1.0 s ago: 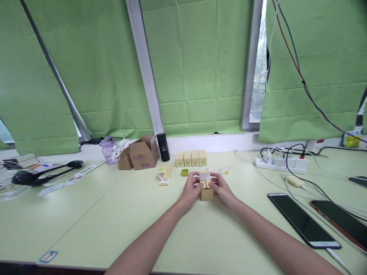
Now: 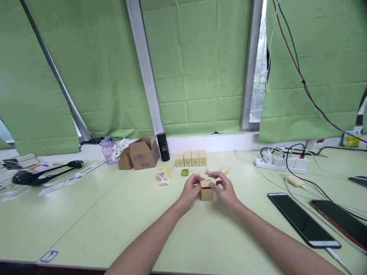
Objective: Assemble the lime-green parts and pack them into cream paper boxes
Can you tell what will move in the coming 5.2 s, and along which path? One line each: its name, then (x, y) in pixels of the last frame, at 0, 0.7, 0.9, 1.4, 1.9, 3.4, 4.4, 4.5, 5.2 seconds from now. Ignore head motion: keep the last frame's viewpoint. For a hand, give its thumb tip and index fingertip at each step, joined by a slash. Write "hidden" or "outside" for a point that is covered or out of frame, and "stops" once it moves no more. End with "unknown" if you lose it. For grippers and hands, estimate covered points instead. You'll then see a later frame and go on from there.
left hand: (205, 184)/(202, 182) (204, 181)/(202, 180) (204, 182)/(202, 180) (203, 181)/(202, 180) (204, 182)/(203, 180) (204, 186)/(204, 181) (198, 185)/(201, 175) (198, 185)/(200, 176) (195, 184)/(197, 180)
right hand: (211, 183)/(210, 178) (210, 185)/(210, 185) (211, 186)/(210, 186) (211, 185)/(210, 186) (210, 185)/(210, 185) (211, 186)/(209, 179) (212, 191)/(210, 173) (213, 188)/(211, 173) (219, 184)/(215, 176)

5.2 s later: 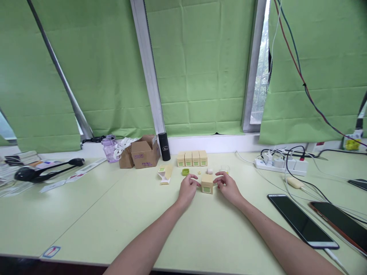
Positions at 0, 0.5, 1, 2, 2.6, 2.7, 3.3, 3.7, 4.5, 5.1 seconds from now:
small cream paper box: (207, 184) (207, 183) (212, 160) (211, 159) (209, 156) stops
lime-green plastic shell: (185, 172) (185, 172) (185, 172) (185, 172) (185, 172) (185, 172) (185, 172) (185, 171) (200, 176) (204, 181)
left hand: (196, 184)/(197, 179) (191, 182)/(192, 177) (193, 183)/(195, 179) (195, 183)/(198, 181) (197, 186)/(201, 183) (197, 187)/(201, 183) (188, 179)/(190, 175) (184, 177)/(184, 167) (196, 182)/(202, 170) (203, 187)/(203, 175)
right hand: (219, 184)/(216, 176) (213, 188)/(213, 173) (214, 162)/(215, 152) (214, 163)/(213, 161) unknown

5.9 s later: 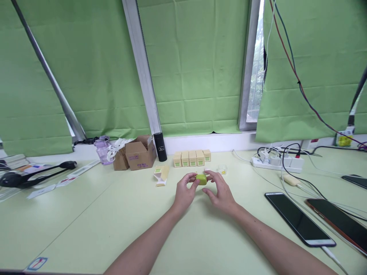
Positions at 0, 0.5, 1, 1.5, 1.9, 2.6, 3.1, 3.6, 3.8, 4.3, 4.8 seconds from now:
lime-green plastic shell: (201, 179) (201, 181) (204, 179) (203, 184) (192, 175) (192, 176) (193, 176) (195, 177) (196, 178) (197, 180) (200, 182)
small pale crank pin: hidden hidden hidden hidden hidden hidden hidden (207, 175) (209, 175) (206, 174) (204, 182)
left hand: (199, 179)/(198, 176) (196, 177)/(198, 181) (200, 183)/(201, 182) (202, 191)/(206, 178) (194, 181)/(191, 171) (195, 182)/(191, 172) (196, 182)/(192, 172) (198, 184)/(194, 174) (199, 185)/(195, 174) (199, 187)/(195, 175) (200, 189)/(199, 177)
right hand: (206, 188)/(205, 172) (206, 187)/(202, 175) (206, 183)/(205, 176) (204, 183)/(201, 179) (205, 186)/(202, 181) (203, 181)/(196, 177) (205, 194)/(200, 196) (209, 174)/(208, 176) (211, 173)/(210, 178) (207, 179)/(206, 176) (207, 183)/(205, 182)

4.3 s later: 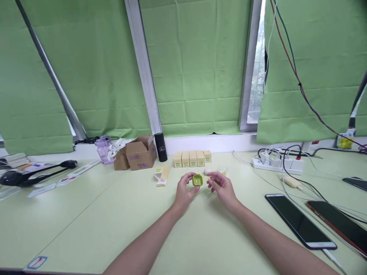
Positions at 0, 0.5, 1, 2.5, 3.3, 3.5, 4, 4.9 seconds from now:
small pale crank pin: (206, 175) (204, 183) (203, 184) hidden hidden (199, 181) stops
left hand: (199, 187)/(196, 176) (201, 190)/(200, 177) (203, 192)/(202, 179) (203, 193)/(204, 180) (203, 189)/(201, 175) (198, 182)/(199, 179) (199, 183)/(199, 185) (198, 183)/(199, 186)
right hand: (207, 180)/(207, 177) (207, 183)/(205, 183) (208, 183)/(204, 183) (207, 184)/(203, 187) (208, 188)/(201, 175) (209, 187)/(203, 175) (209, 189)/(203, 179) (208, 188)/(203, 180)

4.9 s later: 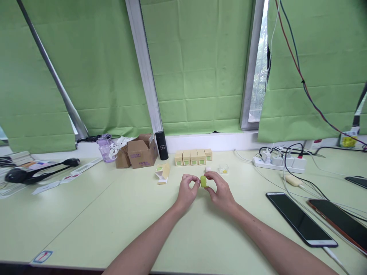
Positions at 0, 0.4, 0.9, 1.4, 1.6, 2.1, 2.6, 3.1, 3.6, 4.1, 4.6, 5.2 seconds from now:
lime-green plastic shell: (204, 181) (204, 180) (205, 180) (205, 179) (204, 179) (203, 180) (203, 179) (203, 179) (203, 178) (205, 175) (204, 182) (198, 176)
small pale crank pin: (200, 181) (200, 180) (200, 180) hidden hidden hidden hidden hidden hidden (204, 181) (202, 182) (192, 176)
left hand: (199, 181)/(200, 184) (199, 181)/(200, 184) (198, 180)/(198, 184) (199, 184)/(198, 173) (201, 187)/(201, 174) (200, 186)/(202, 175) (200, 185)/(201, 175) (201, 185)/(202, 174) (201, 184)/(201, 173) (195, 184)/(199, 172) (201, 187)/(206, 177) (199, 182)/(196, 169)
right hand: (209, 186)/(204, 178) (209, 186)/(204, 177) (210, 186)/(205, 176) (211, 185)/(204, 172) (210, 185)/(203, 177) (209, 185)/(201, 180) (209, 185)/(200, 180) (209, 185)/(200, 181) (209, 184)/(201, 181) (210, 177)/(208, 178) (208, 176)/(207, 183) (214, 175)/(210, 171)

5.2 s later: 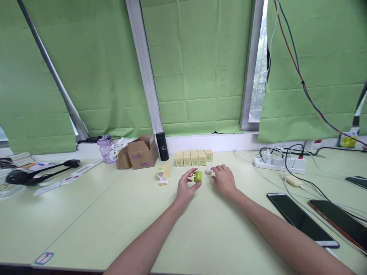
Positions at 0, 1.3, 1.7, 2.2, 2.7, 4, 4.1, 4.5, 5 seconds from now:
pinkish-white round plastic part: (208, 171) (210, 175) (210, 177) (207, 177) (206, 179) (207, 177) (207, 177) (204, 177) (204, 181)
right hand: (214, 176)/(210, 171) (210, 176)/(211, 172) (208, 179)/(210, 175) (207, 179)/(206, 174) (205, 179)/(203, 177) (205, 177)/(206, 176) (205, 177)/(206, 177) (201, 183)/(205, 179) (203, 185)/(200, 177)

